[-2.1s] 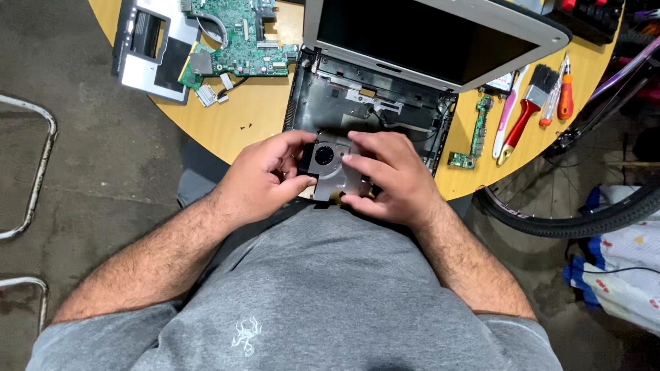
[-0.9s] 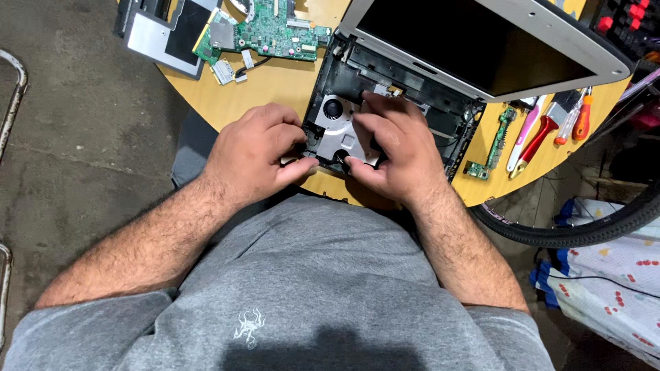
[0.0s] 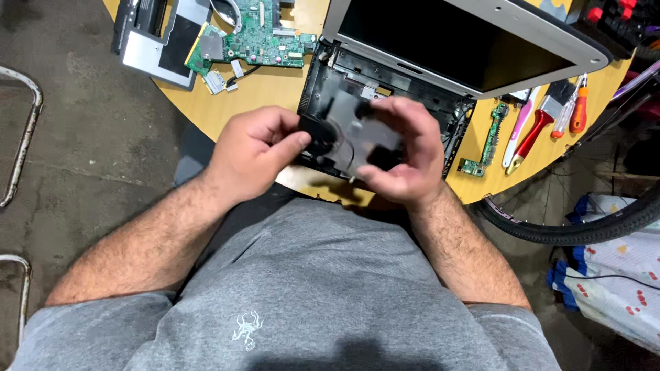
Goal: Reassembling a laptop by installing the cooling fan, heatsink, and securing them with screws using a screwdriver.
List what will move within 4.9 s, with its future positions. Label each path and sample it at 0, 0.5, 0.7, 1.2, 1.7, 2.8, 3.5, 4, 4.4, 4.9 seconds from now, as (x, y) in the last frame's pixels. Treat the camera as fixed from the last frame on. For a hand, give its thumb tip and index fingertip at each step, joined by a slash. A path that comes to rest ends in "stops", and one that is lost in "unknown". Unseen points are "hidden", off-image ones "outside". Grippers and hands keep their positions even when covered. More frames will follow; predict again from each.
cooling fan with metal heatsink plate: (345, 136) (335, 124) (335, 115) stops
left hand: (304, 135)/(304, 134) (304, 143)/(299, 110) (302, 157)/(291, 120) (301, 156)/(294, 132) (302, 155)/(303, 130) (303, 155)/(304, 131) (302, 154)/(302, 131) (302, 156)/(303, 132) (301, 158)/(305, 124) (308, 142)/(309, 123)
right hand: (357, 172)/(395, 101) (334, 162)/(346, 124) (338, 154)/(348, 124) (335, 153)/(346, 126) (332, 153)/(340, 126) (343, 150)/(338, 131) (344, 148)/(338, 130) (347, 144)/(335, 127) (345, 146)/(334, 129) (349, 149)/(360, 129)

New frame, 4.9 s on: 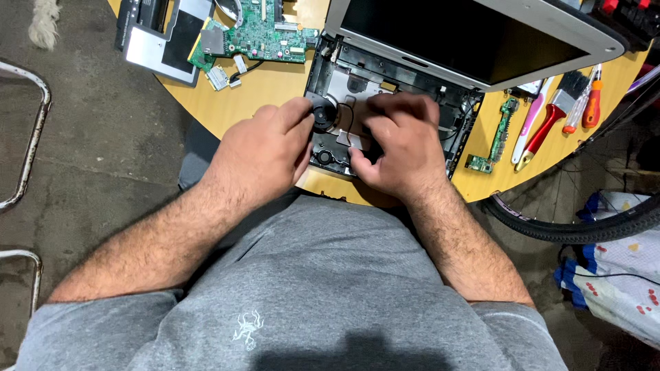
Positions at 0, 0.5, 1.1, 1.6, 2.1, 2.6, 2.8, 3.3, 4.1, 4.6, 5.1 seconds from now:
cooling fan with metal heatsink plate: (339, 109) (341, 110) (344, 110) (344, 109) (350, 119) (349, 119) (350, 119) (351, 120) (347, 111) (334, 109) (334, 109)
left hand: (310, 138)/(311, 119) (322, 122)/(321, 111) (348, 115)/(350, 115) (347, 113)/(343, 121) (365, 156)/(374, 109) (362, 149)/(378, 106) (370, 148)/(377, 108) (372, 141)/(375, 107) (358, 167)/(364, 116) (293, 171)/(286, 138) (277, 172)/(272, 155)
right hand: (353, 145)/(364, 125) (369, 148)/(373, 129) (368, 150)/(367, 142) (372, 155)/(372, 142) (373, 147)/(378, 133) (379, 147)/(383, 122) (379, 147)/(384, 121) (382, 145)/(384, 118) (556, 178)/(548, 175) (523, 163)/(533, 149) (570, 149)/(583, 132)

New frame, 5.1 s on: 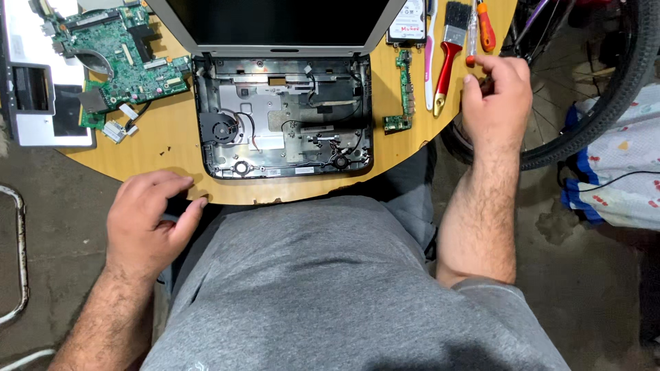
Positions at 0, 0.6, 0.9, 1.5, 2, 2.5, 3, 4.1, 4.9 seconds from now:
orange-handled screwdriver: (486, 27) (481, 15) (507, 22) (489, 120) (415, 152) (324, 212) (311, 210) (329, 209) (293, 94)
left hand: (202, 198)/(189, 183) (195, 191)/(189, 180) (171, 177)/(163, 169) (193, 155)/(191, 153) (192, 150)/(191, 155) (263, 190)/(265, 188) (264, 191)/(268, 187) (277, 208)/(274, 199) (272, 183)/(253, 137)
right hand: (471, 78)/(475, 58) (485, 43)/(485, 33) (506, 35)/(511, 32) (494, 114)/(515, 120) (421, 165)/(426, 142) (341, 234)/(347, 220) (324, 229)/(328, 219) (331, 221)/(339, 206) (284, 109)/(306, 80)

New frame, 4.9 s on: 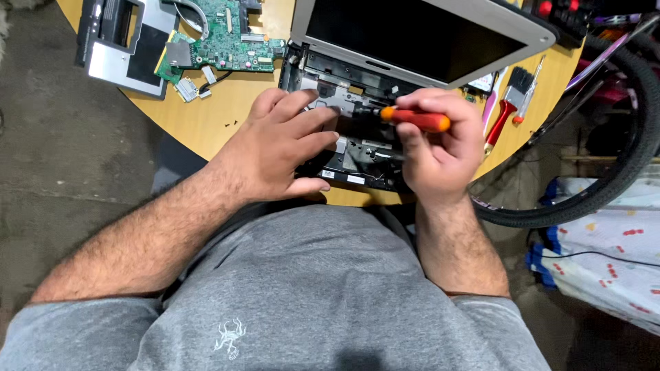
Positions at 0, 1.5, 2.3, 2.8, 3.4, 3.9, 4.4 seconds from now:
partly disassembled laptop: (375, 70) (375, 70) (375, 70) (375, 70) (370, 73) (367, 105) (371, 101)
orange-handled screwdriver: (410, 117) (369, 101) (370, 104) (372, 103) (367, 109) hidden hidden
left hand: (334, 186)/(333, 138) (322, 179)/(314, 138) (329, 188)/(326, 127) (326, 100)/(317, 77) outside (277, 106)/(288, 118) (279, 137)/(284, 117)
right hand: (399, 128)/(422, 107) (357, 103)/(373, 85) (356, 109)/(374, 90) (362, 106)/(377, 89) (361, 116)/(366, 102) (350, 126)/(360, 115) (354, 128)/(373, 109)

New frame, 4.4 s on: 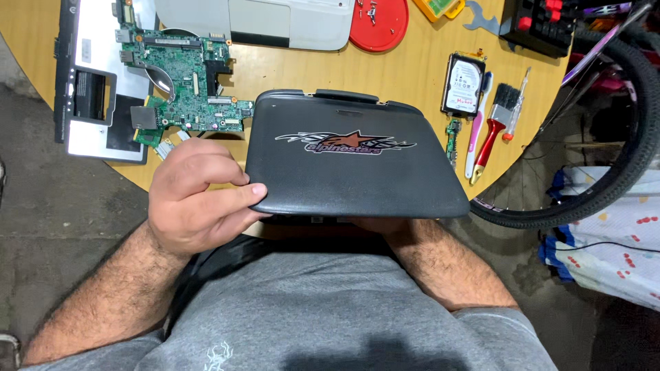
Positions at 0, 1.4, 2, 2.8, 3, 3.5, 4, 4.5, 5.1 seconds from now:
partly disassembled laptop: (351, 155) (356, 116) stops
orange-handled screwdriver: hidden (370, 160) (395, 160) (397, 167) (396, 169) (386, 177) (380, 160) (355, 157) (349, 159)
left hand: (259, 210)/(262, 189) outside/(257, 30) (338, 177)/(343, 156) (341, 175)/(344, 174) (340, 176)/(344, 175) (340, 173)/(343, 177) (326, 185)/(318, 163) (321, 199)/(307, 184) (315, 201)/(304, 177)
right hand: (342, 165)/(358, 147) (358, 163)/(370, 147) (399, 166)/(404, 144) (398, 177)/(407, 154) (398, 180)/(408, 156) (376, 188)/(406, 157) (370, 166)/(402, 130) (345, 161)/(362, 129) (346, 164)/(356, 139)

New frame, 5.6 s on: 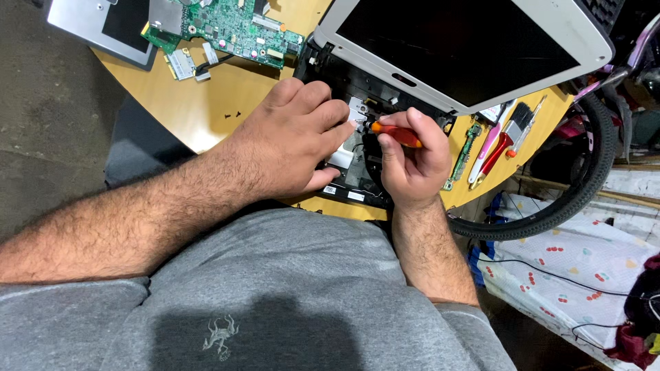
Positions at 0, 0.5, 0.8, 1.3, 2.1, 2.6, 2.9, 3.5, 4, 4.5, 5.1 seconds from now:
left hand: (333, 173)/(347, 123) (332, 172)/(339, 128) (333, 171)/(341, 128) (334, 167)/(335, 130) (332, 168)/(331, 134) (333, 171)/(338, 132) stops

